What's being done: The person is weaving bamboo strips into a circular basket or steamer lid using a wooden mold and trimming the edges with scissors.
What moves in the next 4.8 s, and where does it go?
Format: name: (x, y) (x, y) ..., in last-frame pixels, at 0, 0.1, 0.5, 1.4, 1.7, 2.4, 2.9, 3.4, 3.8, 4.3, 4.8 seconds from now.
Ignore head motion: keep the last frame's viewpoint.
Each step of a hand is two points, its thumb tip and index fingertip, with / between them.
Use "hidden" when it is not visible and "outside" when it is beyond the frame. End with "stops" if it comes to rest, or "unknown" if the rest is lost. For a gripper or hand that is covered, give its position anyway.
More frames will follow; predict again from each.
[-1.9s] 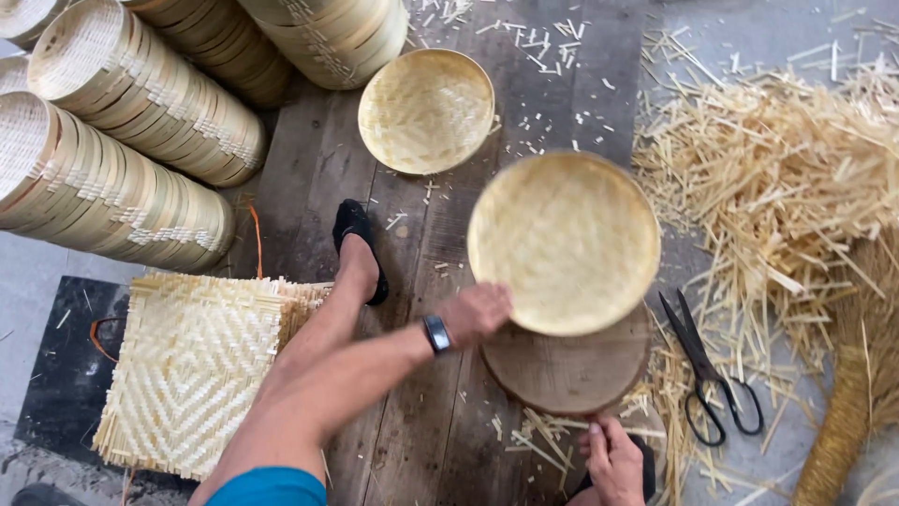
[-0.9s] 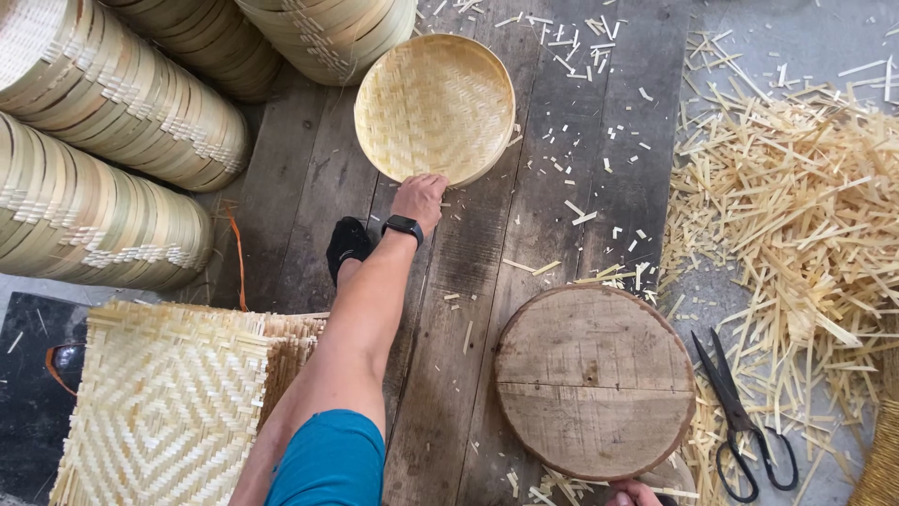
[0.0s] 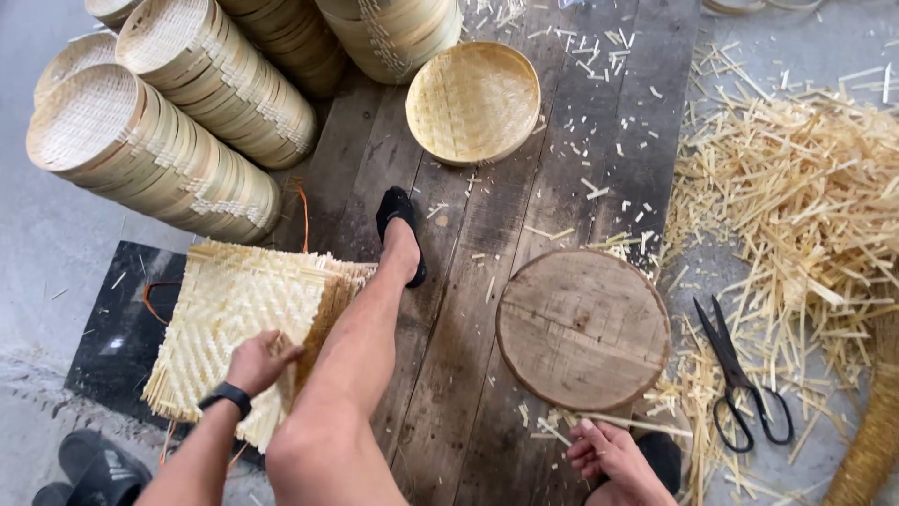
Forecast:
woven bamboo mat: (232, 337) (221, 337) (333, 207) (583, 338) (611, 333) (591, 333) (562, 328) (598, 339) stops
bamboo hoop: hidden hidden hidden hidden hidden hidden outside outside outside (706, 474) (659, 351)
left hand: (299, 349)/(279, 343) (269, 341)/(265, 338) (346, 318)/(358, 291) (504, 318)/(489, 312) (533, 340)/(526, 347) (506, 331)/(495, 318) (497, 323)/(479, 304) (776, 413)/(760, 395) (646, 329)/(655, 395) (593, 308)/(620, 372) (531, 260)/(556, 280)
right hand: (594, 418)/(582, 433) (590, 423)/(581, 438) (646, 415)/(629, 426) (622, 376)/(662, 346) (578, 387)/(592, 345) (596, 390)/(610, 349) outside unknown

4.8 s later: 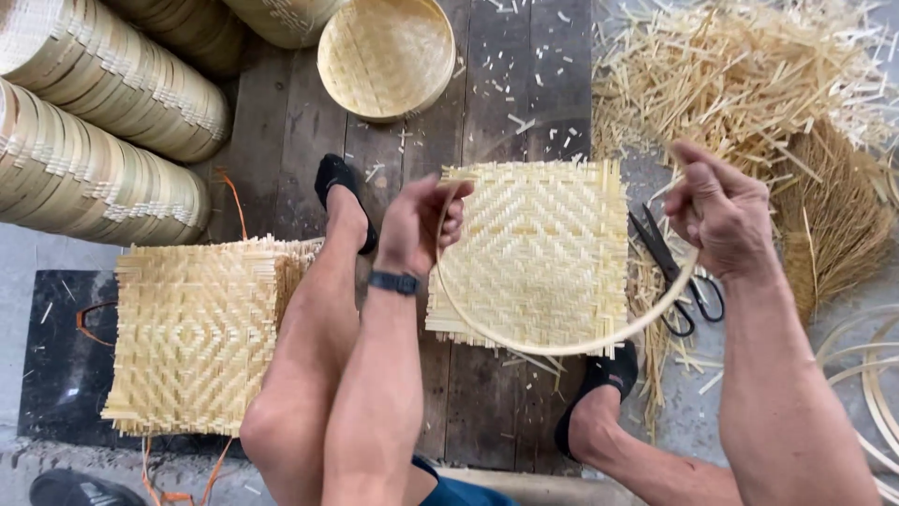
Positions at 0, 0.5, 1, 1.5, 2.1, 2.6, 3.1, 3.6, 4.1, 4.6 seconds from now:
bamboo hoop: (565, 236) (607, 294) (599, 254) (557, 171) (531, 178) (524, 241) (521, 250) (526, 250) (521, 253) (536, 258)
left hand: (434, 176)/(462, 191) (509, 216)/(520, 249) (475, 209)/(489, 242) (417, 179)/(432, 207) (403, 189)/(421, 209) (429, 236)/(429, 231) (438, 257)/(432, 249) (444, 256)/(439, 248) (439, 258)/(436, 253) (538, 168)/(537, 167)
right hand: (705, 157)/(685, 142) (543, 233)/(565, 194) (591, 154)/(646, 180) (693, 136)/(665, 155) (649, 202)/(657, 169) (609, 238)/(613, 215) (600, 255)/(610, 243) (605, 255)/(611, 250) (602, 254)/(610, 249) (490, 336)/(500, 275)

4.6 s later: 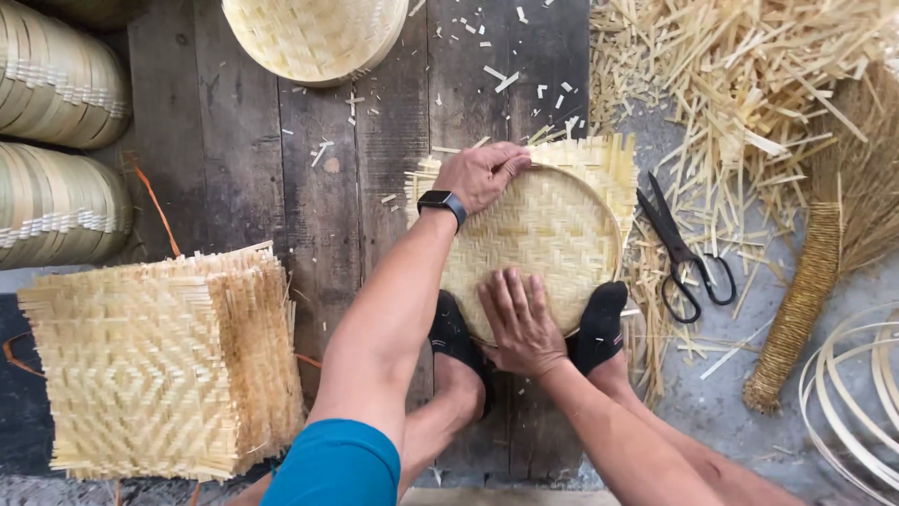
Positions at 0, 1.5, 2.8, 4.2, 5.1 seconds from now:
round wooden mold: hidden hidden (510, 243) (511, 274) (514, 277)
woven bamboo mat: (527, 246) (528, 245) (538, 248) (537, 285) (550, 286)
bamboo hoop: (527, 256) (514, 248) (512, 230) (511, 274) (514, 277)
large black scissors: (680, 253) (680, 253) (680, 253) (615, 261) (603, 243)
left hand: (526, 147)/(525, 140) (448, 161)/(438, 199) (362, 225)/(393, 217) (570, 274)/(504, 222) (569, 282)/(512, 224)
right hand: (479, 343)/(486, 278) (606, 182)/(592, 219) (662, 238)/(609, 238) (623, 294)/(653, 280) (619, 265)/(647, 258)

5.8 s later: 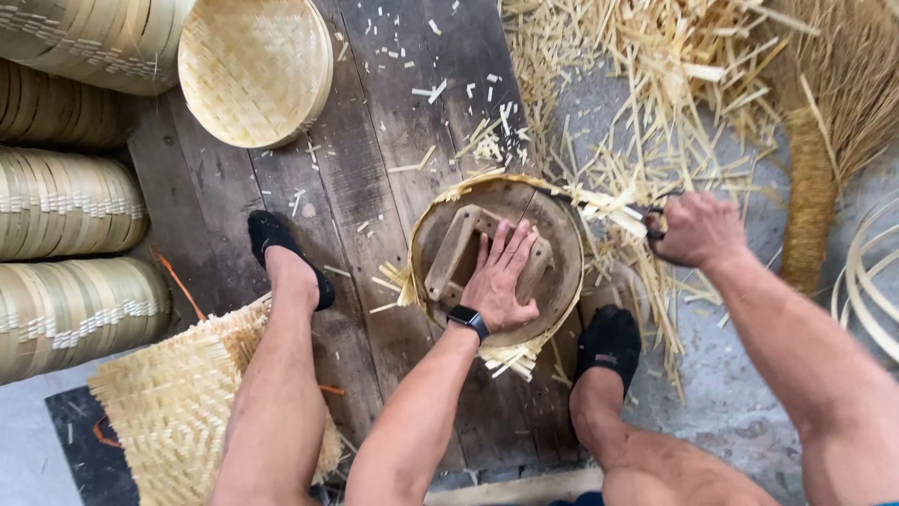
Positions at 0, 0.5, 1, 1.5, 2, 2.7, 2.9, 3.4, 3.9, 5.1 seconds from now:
round wooden mold: (497, 261) (493, 266) (493, 264) (494, 275) (492, 277) (485, 274) (482, 273) (477, 271) (472, 265) (489, 269)
woven bamboo mat: (497, 261) (493, 266) (493, 264) (494, 275) (492, 277) (485, 274) (482, 273) (477, 271) (472, 265) (489, 269)
bamboo hoop: (497, 261) (493, 266) (493, 264) (494, 275) (492, 277) (485, 274) (482, 273) (477, 271) (472, 265) (489, 269)
large black scissors: (632, 214) (623, 218) (615, 213) (608, 218) (609, 219) (564, 210) (599, 217) (592, 213) (584, 215) (598, 227)
left hand: (530, 309)/(530, 235) (550, 273)/(488, 237) (544, 300)/(501, 238) (527, 326)/(511, 256) (541, 272)/(468, 235) (541, 289)/(486, 230) (529, 312)/(503, 237) (516, 323)/(495, 241) (532, 277)/(479, 236) (537, 317)/(508, 252)
right hand: (649, 224)/(675, 230) (645, 228)/(667, 230) (638, 218)/(656, 229) (626, 229)/(657, 222) (626, 228)/(651, 224) (585, 231)/(612, 206) (619, 229)/(640, 230) (618, 225)/(637, 228) (604, 230)/(625, 224) (606, 246)/(648, 238)

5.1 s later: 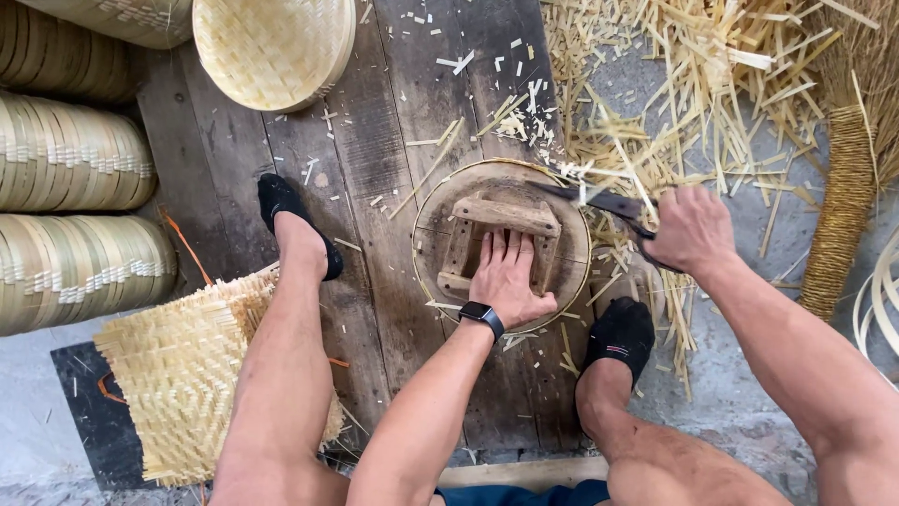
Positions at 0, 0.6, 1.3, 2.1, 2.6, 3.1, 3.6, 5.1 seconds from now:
round wooden mold: (501, 246) (494, 252) (494, 257) (492, 260) (512, 245) (510, 244) (517, 241) (547, 271)
woven bamboo mat: (501, 246) (494, 251) (497, 253) (493, 257) (508, 246) (504, 248) (511, 247) (477, 225)
bamboo hoop: (501, 246) (494, 251) (497, 253) (493, 257) (508, 246) (504, 248) (511, 247) (477, 225)
large black scissors: (618, 207) (599, 191) (691, 183) stops
left hand: (549, 297)/(521, 229) (516, 318)/(517, 248) (541, 171)/(533, 165) (441, 193)/(436, 197) (420, 211)/(420, 213) (384, 193)/(386, 196) (452, 301)/(449, 300) (380, 171)/(396, 180)
right hand: (626, 227)/(671, 220) (618, 213)/(660, 199) (630, 233)/(651, 221) (569, 284)/(575, 287) (594, 257)/(600, 250) (584, 291)/(593, 283) (581, 299)/(588, 298) (640, 281)/(580, 284)

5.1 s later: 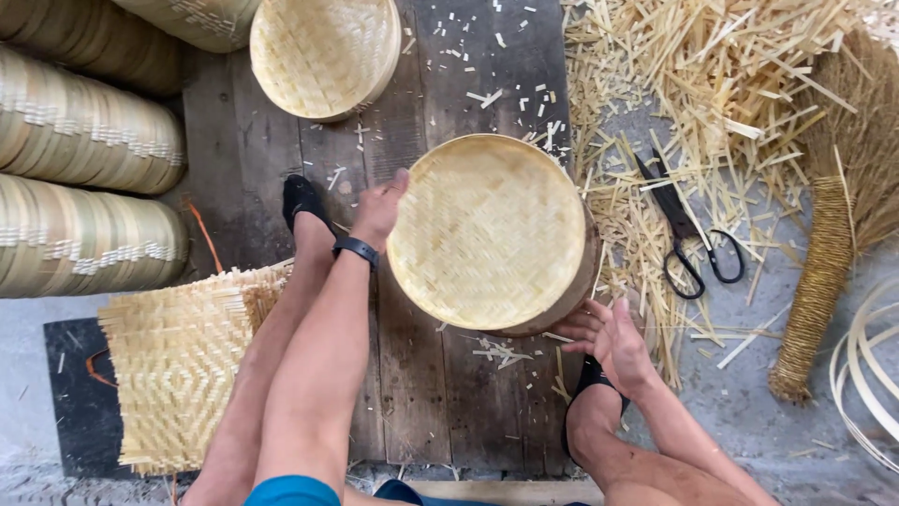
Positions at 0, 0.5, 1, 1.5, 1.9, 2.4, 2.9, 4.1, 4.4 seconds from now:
round wooden mold: (541, 288) (519, 261) stops
woven bamboo mat: (486, 232) (493, 222) (293, 21) (288, 21) (285, 20) (286, 62) stops
bamboo hoop: (486, 232) (493, 222) (293, 21) (288, 21) (285, 20) (286, 62) stops
woven bamboo mat: (183, 377) (183, 377) (183, 377) (183, 377) (183, 377) (183, 377) (154, 379) (488, 241) (489, 239)
left hand: (404, 170)/(414, 183) (531, 318)/(546, 281) (340, 122)/(353, 101) (335, 116)/(343, 96) (336, 116)/(345, 94) (281, 215)/(264, 186) (209, 376)/(206, 375) (422, 254)/(406, 255) (469, 295)/(470, 304)
right hand: (630, 297)/(573, 300) (600, 321)/(583, 330) (615, 333)/(601, 341) (621, 336)/(610, 346) (624, 332)/(613, 341) (597, 298)/(589, 311) (536, 335)/(530, 345) (507, 285)/(517, 236) (486, 295)/(486, 249)

